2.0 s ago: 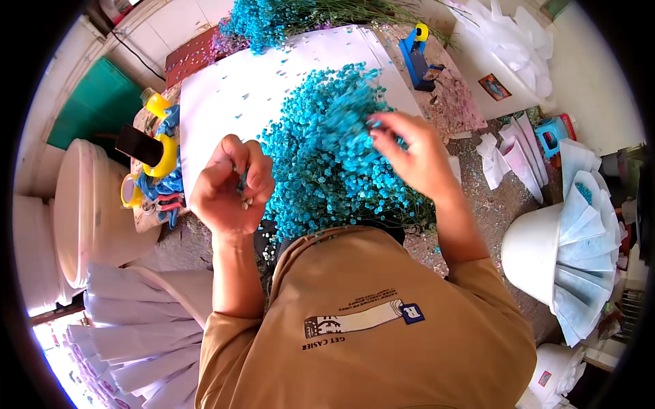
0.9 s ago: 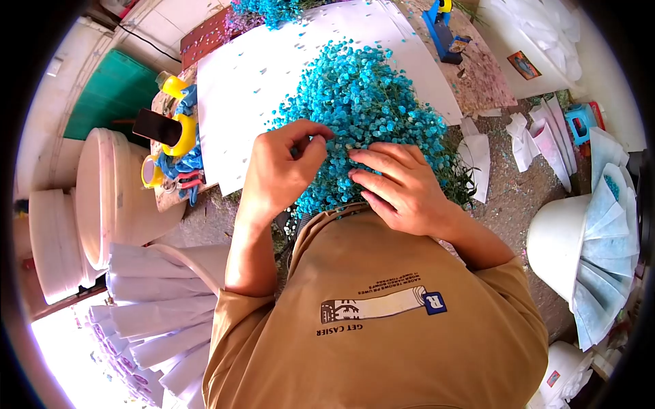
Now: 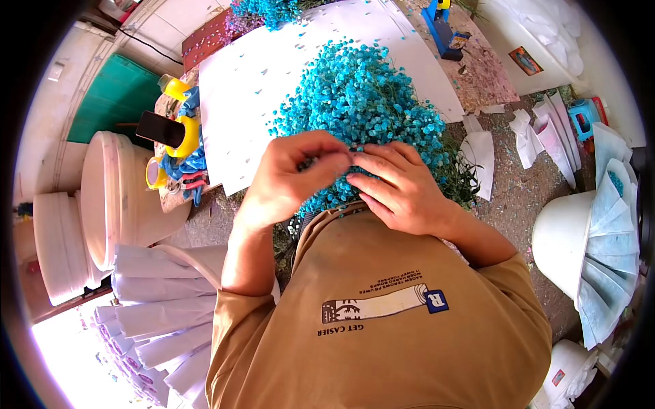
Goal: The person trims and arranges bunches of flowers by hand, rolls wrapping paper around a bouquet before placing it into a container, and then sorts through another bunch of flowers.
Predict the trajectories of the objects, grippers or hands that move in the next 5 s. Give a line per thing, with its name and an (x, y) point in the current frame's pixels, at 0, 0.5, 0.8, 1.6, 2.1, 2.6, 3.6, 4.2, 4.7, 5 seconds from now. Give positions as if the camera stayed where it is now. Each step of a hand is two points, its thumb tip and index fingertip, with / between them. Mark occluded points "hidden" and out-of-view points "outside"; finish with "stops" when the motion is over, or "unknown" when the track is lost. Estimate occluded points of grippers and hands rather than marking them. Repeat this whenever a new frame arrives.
large bunch of blue baby's breath flowers: (356, 115) (371, 113) (383, 110) (402, 128) (402, 128) (367, 119) (371, 126) (369, 125) (355, 130) (357, 129)
left hand: (342, 154)/(348, 156) (341, 148)/(343, 147) (353, 147)/(349, 147) (406, 115)/(408, 105) (420, 94)/(413, 86) (331, 186)/(340, 187) (378, 110)/(371, 101) (375, 111)/(370, 114) (393, 106)/(380, 97) (366, 94)/(370, 95)
right hand: (368, 192)/(355, 177) (375, 193)/(361, 180) (378, 194)/(369, 182) (379, 200)/(366, 183) (380, 202)/(369, 189) (382, 174)/(372, 161) (429, 91)/(423, 73) (438, 91)/(432, 74) (437, 90)/(432, 74) (445, 90)/(438, 75)

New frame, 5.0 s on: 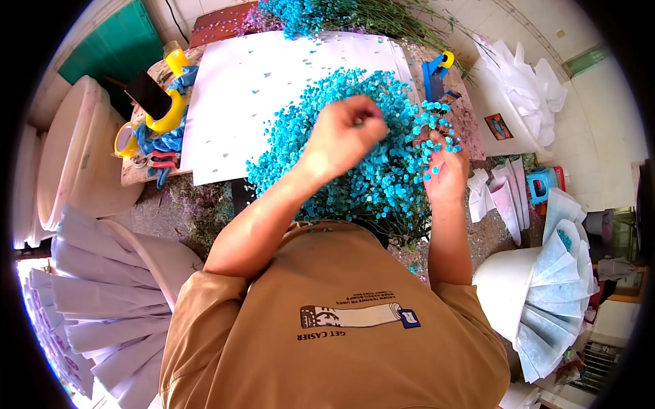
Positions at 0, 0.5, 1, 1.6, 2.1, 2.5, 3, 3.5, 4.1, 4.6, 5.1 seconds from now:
large bunch of blue baby's breath flowers: (353, 151) (339, 146) (340, 146) (343, 145) (338, 145) (338, 146) (345, 146) (343, 145) (342, 153) (347, 159) (346, 123)
left hand: (380, 123)/(380, 124) (389, 143)/(385, 139) (305, 114)/(301, 116) (307, 119)/(303, 117) (318, 111)/(316, 111) (295, 91)/(300, 103) (329, 115)/(328, 113) (290, 94)/(289, 97) (227, 219)/(231, 210) (324, 235)/(322, 189) (283, 198)/(287, 176)
right hand: (439, 138)/(436, 124) (437, 138)/(435, 125) (427, 147)/(428, 131) (428, 149)/(427, 131) (423, 150)/(425, 131) (425, 149)/(425, 133) (424, 149)/(425, 130) (425, 150)/(427, 132) (437, 149)/(438, 117) (397, 179)/(398, 147) (428, 162)/(451, 102)

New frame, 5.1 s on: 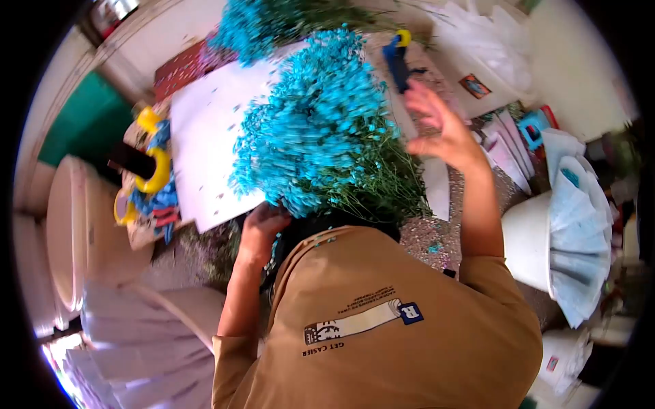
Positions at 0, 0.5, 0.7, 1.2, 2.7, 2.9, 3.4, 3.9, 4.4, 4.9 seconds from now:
large bunch of blue baby's breath flowers: (322, 133) (312, 136) (317, 129) (385, 165) (385, 181) (385, 180) (386, 180) (388, 180) (386, 180) (381, 180)
left hand: (285, 222)/(283, 199) (289, 184)/(271, 169) (326, 174)/(299, 138) (351, 222)/(353, 199) (344, 203)/(348, 200) (346, 205)/(344, 199) (319, 195)/(316, 196) (302, 191)/(304, 188) (294, 173)/(304, 182) (305, 143)/(313, 145)
right hand: (408, 150)/(414, 84) (347, 114)/(353, 78) (359, 141)/(352, 83) (428, 182)/(425, 156) (430, 190)/(430, 170) (430, 190)/(432, 169) (430, 191)/(432, 170) (433, 195)/(436, 174) (432, 193)/(435, 172) (426, 189)/(430, 167)

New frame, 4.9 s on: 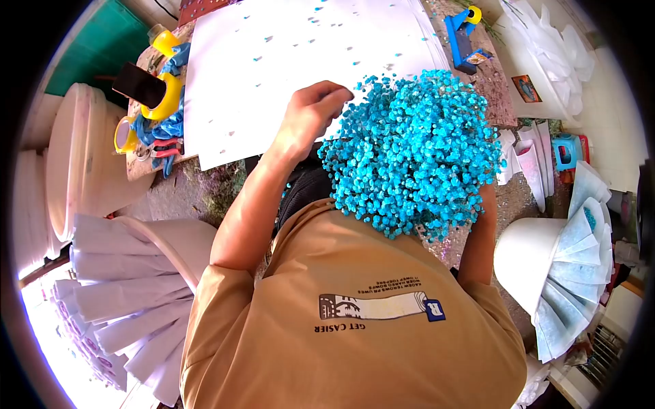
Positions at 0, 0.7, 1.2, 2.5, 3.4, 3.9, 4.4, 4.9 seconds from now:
large bunch of blue baby's breath flowers: (412, 153) (415, 155) (410, 154) (422, 154) (419, 149) (415, 154) (418, 153) (501, 79)
left hand: (345, 93)/(353, 98) (381, 122)/(381, 117) (383, 70)/(388, 67) (462, 174)/(457, 173) (444, 210)/(452, 201) (373, 174)/(367, 173) (360, 217)/(351, 159) (428, 145)/(431, 113)
right hand: (458, 178)/(468, 156) (456, 181)/(468, 157) (455, 183)/(460, 158) (454, 184)/(455, 151) (452, 185)/(458, 149) (454, 185)/(459, 151) (456, 162)/(464, 135) (550, 92)/(565, 33)

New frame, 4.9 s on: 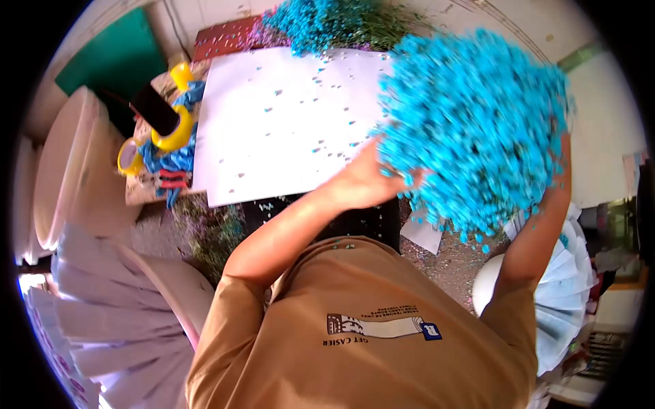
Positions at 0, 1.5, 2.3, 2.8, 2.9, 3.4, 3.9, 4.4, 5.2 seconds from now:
large bunch of blue baby's breath flowers: (471, 133) (395, 115) (319, 111) (335, 127) (329, 123) (316, 118) (330, 119) (325, 105) (269, 126)
single sprig of blue baby's breath: hidden hidden hidden (328, 74) (304, 64) (138, 35) outside hidden hidden
left hand: (424, 182)/(425, 161) (447, 146)/(450, 147) (456, 148)/(452, 147) (422, 81)/(428, 77) (412, 28)/(414, 27) unknown
right hand: (505, 136)/(518, 89) (473, 159)/(467, 162) (460, 146)/(473, 137) (469, 145)/(479, 145) (468, 144)/(478, 144) (468, 144)/(478, 143) (470, 145)/(479, 144) (468, 103)/(466, 102) (262, 62)/(280, 65)

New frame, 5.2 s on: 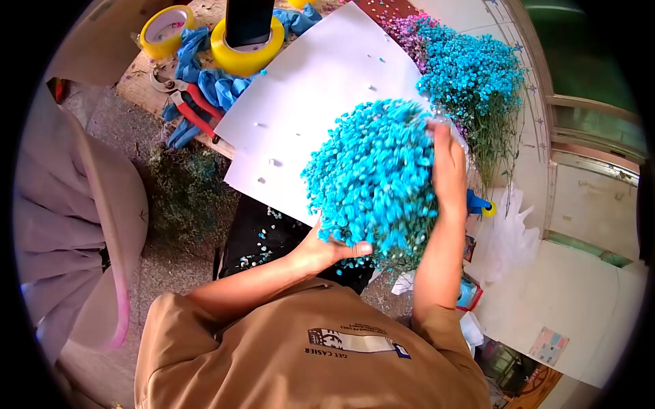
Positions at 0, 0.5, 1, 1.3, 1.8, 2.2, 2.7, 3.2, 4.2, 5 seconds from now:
large bunch of blue baby's breath flowers: (377, 179) (373, 194) (354, 192) (350, 196) (350, 197) (349, 195) (346, 193) (346, 194) (359, 185) (358, 193)
left hand: (373, 251)/(368, 212) (373, 243)/(371, 211) (309, 217)/(311, 207) (321, 165)/(330, 157) (328, 169)/(335, 160) (326, 165)/(331, 157) (248, 224)/(259, 217) (299, 142)/(302, 138) (270, 213)/(280, 200) (334, 222)/(341, 210)
right hand: (441, 121)/(430, 119) (425, 192)/(405, 162) (356, 220)/(379, 163) (359, 220)/(375, 170) (353, 226)/(372, 174) (352, 222)/(370, 171) (351, 218)/(371, 168) (358, 220)/(372, 169) (364, 201)/(391, 137) (358, 221)/(359, 176)

